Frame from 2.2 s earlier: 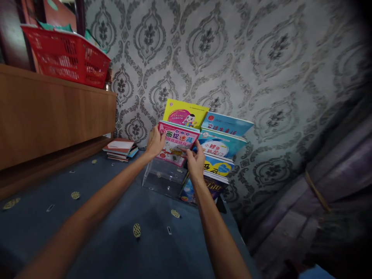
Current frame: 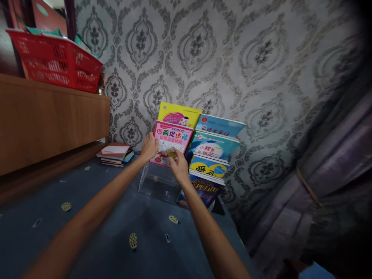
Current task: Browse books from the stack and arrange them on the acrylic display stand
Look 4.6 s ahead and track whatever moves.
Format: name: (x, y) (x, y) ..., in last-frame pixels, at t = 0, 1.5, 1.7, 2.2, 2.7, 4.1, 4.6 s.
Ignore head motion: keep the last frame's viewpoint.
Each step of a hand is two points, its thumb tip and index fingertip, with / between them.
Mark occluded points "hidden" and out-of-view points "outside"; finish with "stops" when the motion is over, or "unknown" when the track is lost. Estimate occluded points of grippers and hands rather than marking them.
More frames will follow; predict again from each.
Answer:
reddish-brown picture puzzle book: (114, 150) (114, 150) (114, 150) (116, 150) (111, 155) (98, 203) (106, 242)
left hand: (156, 140)/(156, 135) (127, 164)/(127, 156) (119, 161)/(120, 153) (112, 158)/(117, 154) (109, 163)/(113, 163) (109, 190)/(113, 181) (120, 218)/(126, 203)
right hand: (169, 157)/(172, 148) (142, 212)/(138, 201) (139, 220)/(133, 209) (139, 219)/(133, 210) (138, 218)/(132, 212) (138, 217)/(130, 212) (138, 217)/(128, 212)

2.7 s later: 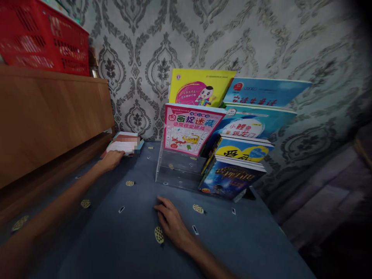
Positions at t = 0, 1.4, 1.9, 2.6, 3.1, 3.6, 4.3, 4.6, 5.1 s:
reddish-brown picture puzzle book: (120, 148) (116, 202) (131, 252) (178, 240) (177, 241) (172, 239) (172, 240) (172, 241) (171, 257)
left hand: (120, 156)/(124, 155) (125, 185)/(127, 174) (141, 214)/(145, 197) (187, 228)/(195, 219) (172, 227)/(180, 207) (160, 223)/(164, 204) (164, 216)/(164, 204) (168, 215)/(166, 207) (169, 229)/(166, 215)
right hand: (160, 213)/(153, 208) (160, 212)/(151, 208) (161, 215)/(148, 210) (180, 217)/(176, 199) (177, 219)/(177, 198) (182, 226)/(185, 206) (184, 271)/(184, 228) (184, 270)/(184, 231) outside/(185, 245)

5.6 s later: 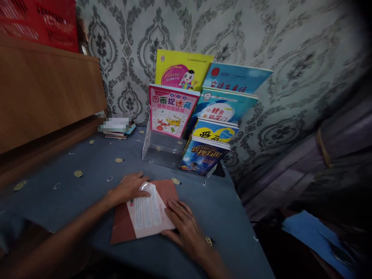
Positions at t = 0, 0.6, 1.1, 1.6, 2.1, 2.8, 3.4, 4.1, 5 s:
reddish-brown picture puzzle book: (146, 209) (145, 219) (145, 196) (165, 176) (157, 186) (154, 199) (153, 198) (153, 199) (130, 197)
left hand: (149, 193)/(149, 183) (148, 190)/(157, 182) (143, 171)/(149, 178) (142, 163)/(150, 167) unknown
right hand: (163, 230)/(163, 211) (135, 270)/(133, 219) (156, 215)/(146, 200) (175, 178)/(168, 172) (173, 170)/(169, 168) (169, 178)/(170, 174) (149, 183)/(145, 169) (168, 182)/(168, 172) (168, 184)/(163, 179)

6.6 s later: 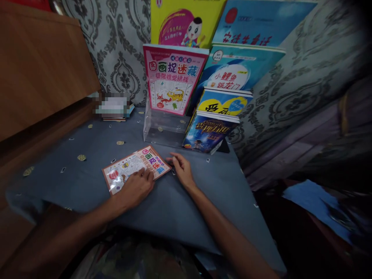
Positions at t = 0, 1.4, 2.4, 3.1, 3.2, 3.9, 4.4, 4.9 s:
reddish-brown picture puzzle book: (136, 172) (134, 175) (139, 168) stops
left hand: (153, 180)/(152, 178) (135, 175)/(135, 164) (151, 160)/(144, 153) (154, 154)/(148, 148) (154, 155)/(152, 150) (147, 196)/(152, 187) (146, 191)/(153, 187) (145, 196)/(152, 185)
right hand: (172, 157)/(167, 154) (162, 166)/(160, 164) (161, 153)/(158, 150) (160, 154)/(157, 150) (160, 155)/(157, 150) (160, 158)/(158, 151) (152, 181)/(148, 171) (150, 188)/(148, 172)

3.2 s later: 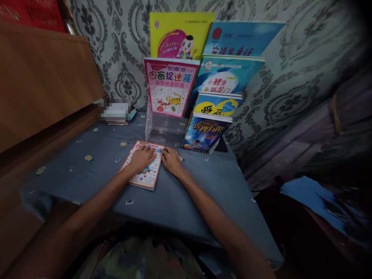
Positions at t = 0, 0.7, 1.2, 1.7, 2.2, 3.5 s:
left hand: (155, 155)/(153, 150) (149, 191)/(154, 183) (148, 186)/(155, 184) (148, 191)/(153, 182) (141, 195)/(145, 174) (142, 154)/(141, 144)
right hand: (161, 155)/(158, 151) (161, 157)/(159, 151) (154, 178)/(150, 169) (152, 185)/(150, 170) (150, 191)/(151, 169) (149, 171)/(152, 155)

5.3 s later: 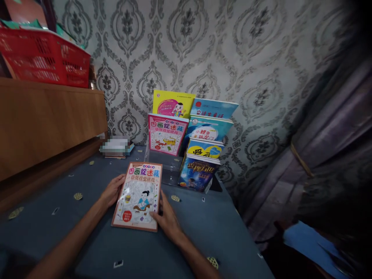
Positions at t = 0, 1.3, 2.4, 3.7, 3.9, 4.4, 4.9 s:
reddish-brown picture puzzle book: (139, 196) (151, 186) (152, 178) (168, 134) stops
right hand: (149, 212)/(158, 187) (162, 201)/(164, 189) (169, 185)/(169, 177) (182, 135)/(184, 127) (180, 135)/(184, 125) (174, 144)/(182, 133) (173, 147)/(180, 137)

